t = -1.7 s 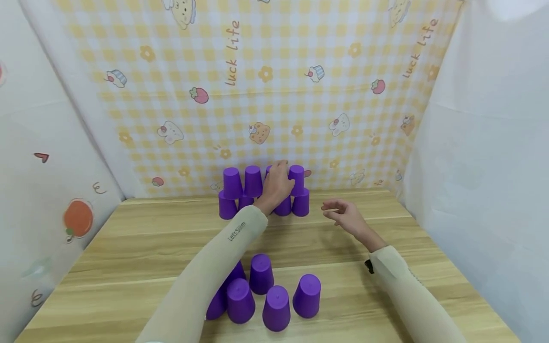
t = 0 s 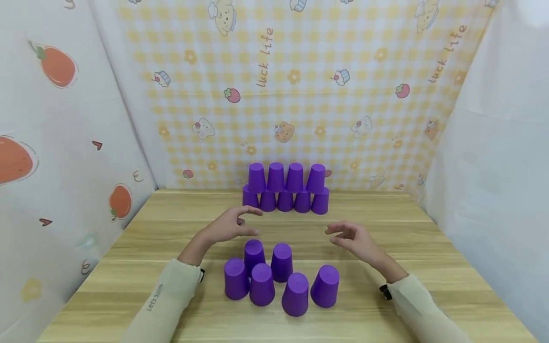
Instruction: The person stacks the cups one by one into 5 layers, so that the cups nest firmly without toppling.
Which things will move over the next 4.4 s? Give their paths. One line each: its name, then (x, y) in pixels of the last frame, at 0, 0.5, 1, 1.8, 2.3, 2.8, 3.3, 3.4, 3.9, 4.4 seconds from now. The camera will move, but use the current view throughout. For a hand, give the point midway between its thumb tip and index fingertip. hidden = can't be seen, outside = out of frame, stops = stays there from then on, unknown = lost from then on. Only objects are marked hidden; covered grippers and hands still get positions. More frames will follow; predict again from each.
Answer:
purple plastic cup: (254, 255) (254, 255) (249, 255) (255, 246) (255, 241) (256, 235) (256, 216) (256, 212) (261, 196) (263, 175)
purple plastic cup: (325, 286) (325, 286) (325, 286) (325, 286) (325, 285) (326, 253) (321, 232) (320, 228) (314, 212) (312, 193)
left hand: (257, 224) (254, 238) (249, 249) (254, 242) (254, 237) (254, 228) (253, 209) (254, 205) (257, 189) (258, 166)
right hand: (327, 236) (326, 244) (327, 256) (331, 282) (329, 280) (329, 248) (323, 225) (323, 222) (316, 205) (313, 185)

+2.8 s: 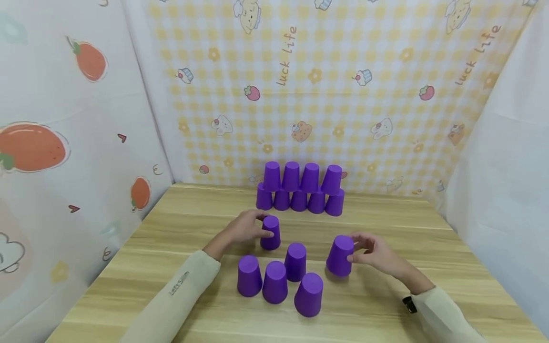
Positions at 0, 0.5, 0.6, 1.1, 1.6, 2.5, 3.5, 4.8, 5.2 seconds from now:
purple plastic cup: (270, 232) (271, 214) (271, 210) (278, 195) (280, 173) (287, 152) (282, 152) stops
purple plastic cup: (341, 255) (337, 234) (336, 230) (331, 213) (329, 194) (331, 161) (326, 155) stops
left hand: (269, 226) (268, 207) (270, 203) (273, 187) (276, 165) (284, 143) (277, 143) (274, 207) (262, 231)
right hand: (344, 251) (339, 227) (339, 224) (333, 206) (331, 186) (332, 154) (327, 148) (319, 205) (305, 230)

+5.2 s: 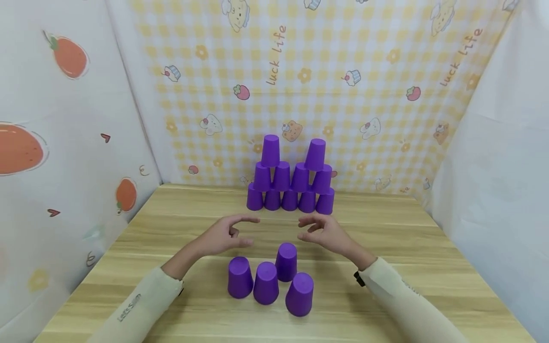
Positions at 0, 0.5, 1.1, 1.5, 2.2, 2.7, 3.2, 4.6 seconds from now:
purple plastic cup: (240, 277) (240, 277) (243, 268) (248, 258) (259, 240) (264, 232) (265, 233) (264, 239)
purple plastic cup: (286, 261) (286, 261) (286, 262) (286, 261) (295, 235) (297, 200) (297, 174) (290, 158)
left hand: (253, 232) (241, 263) (243, 260) (249, 251) (258, 233) (262, 224) (265, 224) (265, 231)
right hand: (296, 230) (288, 245) (286, 254) (285, 254) (295, 227) (299, 191) (298, 163) (291, 147)

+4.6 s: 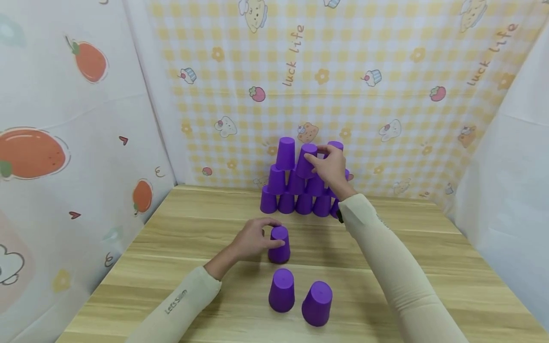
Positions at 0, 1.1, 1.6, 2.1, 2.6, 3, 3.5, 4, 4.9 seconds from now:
purple plastic cup: (279, 244) (278, 242) (279, 245) (279, 249) (279, 247) (279, 244) (279, 231) (286, 207) (289, 183)
purple plastic cup: (317, 303) (317, 303) (317, 303) (317, 303) (317, 303) (317, 303) (317, 303) (317, 303) (328, 277)
left hand: (280, 236) (279, 235) (280, 237) (280, 238) (279, 237) (277, 233) (277, 221) (285, 195) (286, 166)
right hand: (308, 150) (309, 145) (315, 149) (315, 177) (322, 204) (326, 225) (324, 267) (321, 294) (328, 268)

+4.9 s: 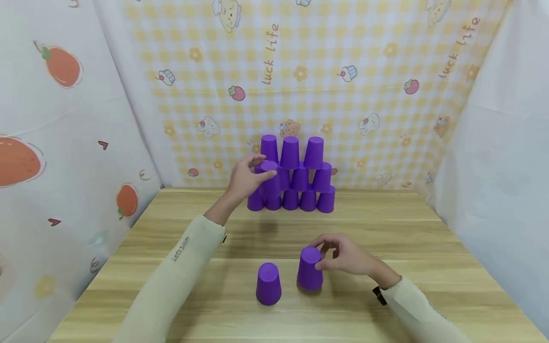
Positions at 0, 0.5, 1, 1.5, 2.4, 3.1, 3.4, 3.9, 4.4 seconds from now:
purple plastic cup: (269, 179) (270, 161) (272, 145) (272, 128) (276, 124) stops
purple plastic cup: (311, 269) (315, 227) (320, 181) (313, 146) (307, 126) stops
left hand: (267, 163) (264, 141) (268, 125) (268, 107) (274, 104) (260, 116) (261, 145) (248, 200) (255, 218)
right hand: (310, 260) (316, 218) (323, 169) (314, 131) (308, 112) (316, 123) (309, 154) (293, 219) (268, 280)

